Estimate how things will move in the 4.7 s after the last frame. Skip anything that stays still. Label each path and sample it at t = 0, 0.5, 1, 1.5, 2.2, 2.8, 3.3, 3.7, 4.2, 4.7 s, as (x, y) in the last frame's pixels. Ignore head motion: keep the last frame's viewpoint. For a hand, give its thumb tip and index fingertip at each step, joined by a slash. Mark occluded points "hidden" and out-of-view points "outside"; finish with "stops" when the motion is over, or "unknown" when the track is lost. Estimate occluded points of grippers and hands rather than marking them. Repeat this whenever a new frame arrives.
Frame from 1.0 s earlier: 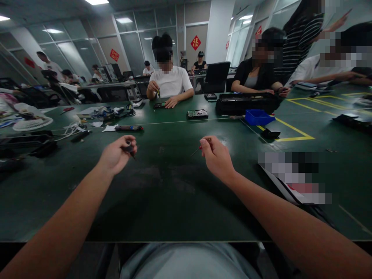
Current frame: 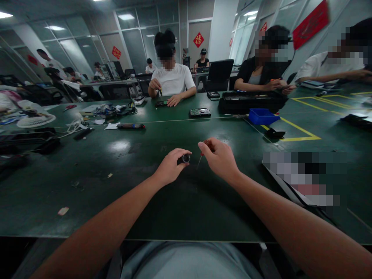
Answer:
small red-handled screwdriver: (201, 157) (199, 147) (198, 149) (194, 151) (193, 153) (193, 152) (199, 147) (201, 147) (196, 152) (196, 152)
left hand: (187, 163)/(192, 154) (186, 161)/(189, 150) (186, 159)/(187, 149) (185, 160)/(187, 149) (184, 159)/(187, 149) (184, 159)/(186, 148) (186, 160)/(188, 149) stops
right hand: (200, 143)/(203, 152) (206, 140)/(204, 142) (199, 143)/(208, 151) (196, 149)/(203, 152) (194, 153)/(194, 152) (196, 151)/(192, 151) (207, 138)/(203, 143) (209, 136)/(206, 140) (196, 147)/(203, 152) (199, 150)/(197, 151)

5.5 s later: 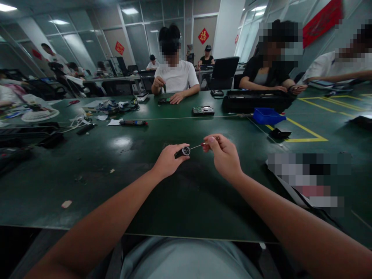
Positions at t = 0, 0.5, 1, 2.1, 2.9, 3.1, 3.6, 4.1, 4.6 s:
right hand: (209, 137)/(204, 141) (214, 134)/(210, 139) (211, 136)/(207, 140) (201, 149)/(200, 149) (205, 141)/(203, 143) (211, 135)/(206, 139) (211, 135)/(208, 140) (206, 139)/(203, 143) (201, 145)/(201, 147)

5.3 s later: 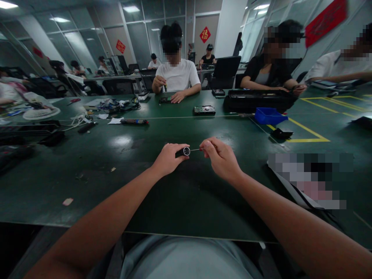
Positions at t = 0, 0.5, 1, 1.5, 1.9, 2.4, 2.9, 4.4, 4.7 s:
right hand: (205, 143)/(200, 148) (214, 132)/(211, 139) (211, 136)/(207, 140) (204, 145)/(202, 145) (205, 142)/(201, 142) (212, 136)/(206, 140) (214, 133)/(209, 140) (215, 132)/(211, 140) (213, 134)/(208, 140)

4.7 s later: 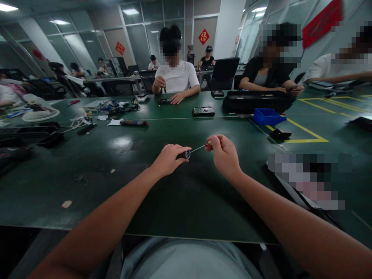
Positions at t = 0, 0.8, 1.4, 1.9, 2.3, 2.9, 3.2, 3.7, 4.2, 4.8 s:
small red-handled screwdriver: (203, 146) (201, 147) (202, 147) (203, 145) (202, 148) (206, 145) (206, 144) stops
black cylindrical part with silver rim: (184, 155) (184, 154) (185, 153) (184, 152) (184, 153) (185, 151) (183, 152) (178, 147) (187, 156) (142, 138)
small round metal insert: hidden hidden hidden hidden hidden (188, 151) (191, 160) (191, 160) hidden hidden
left hand: (187, 160)/(192, 150) (187, 158)/(192, 148) (188, 157)/(191, 147) (187, 157)/(191, 146) (188, 158)/(191, 148) (187, 156)/(192, 146) (187, 157)/(189, 148) (188, 147)/(185, 149) (193, 161)/(190, 159) (152, 135)/(149, 131)
right hand: (212, 136)/(207, 141) (206, 142)/(203, 145) (207, 141)/(203, 144) (209, 138)/(205, 141) (205, 145)/(201, 145) (216, 132)/(211, 140) (216, 134)/(211, 140) (222, 133)/(215, 136) stops

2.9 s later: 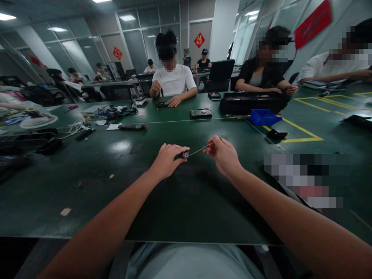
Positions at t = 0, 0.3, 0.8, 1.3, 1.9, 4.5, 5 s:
black cylindrical part with silver rim: (183, 155) (181, 156) (176, 151) (185, 160) (140, 143) hidden hidden
small round metal insert: (186, 155) (189, 164) (189, 164) hidden hidden hidden hidden
left hand: (185, 160)/(189, 150) (185, 160)/(186, 152) (186, 151)/(183, 152) (191, 165)/(189, 162) (150, 140)/(147, 135) unknown

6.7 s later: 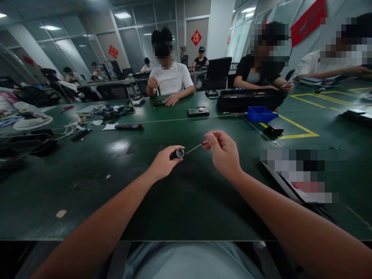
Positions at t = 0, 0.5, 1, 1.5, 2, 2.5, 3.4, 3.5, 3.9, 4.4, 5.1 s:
small red-handled screwdriver: (201, 144) (197, 146) (194, 150) (195, 151) (199, 148) (197, 146) (195, 149) (195, 150) (195, 150) (196, 146) (197, 147)
right hand: (209, 134)/(205, 139) (202, 138)/(199, 141) (194, 145)/(202, 151) (198, 144)/(196, 149) (206, 133)/(203, 141) (203, 137)/(200, 141) (198, 146)/(196, 147) (197, 147)/(195, 149) (198, 145)/(194, 146) (201, 139)/(197, 143) (203, 139)/(201, 144)

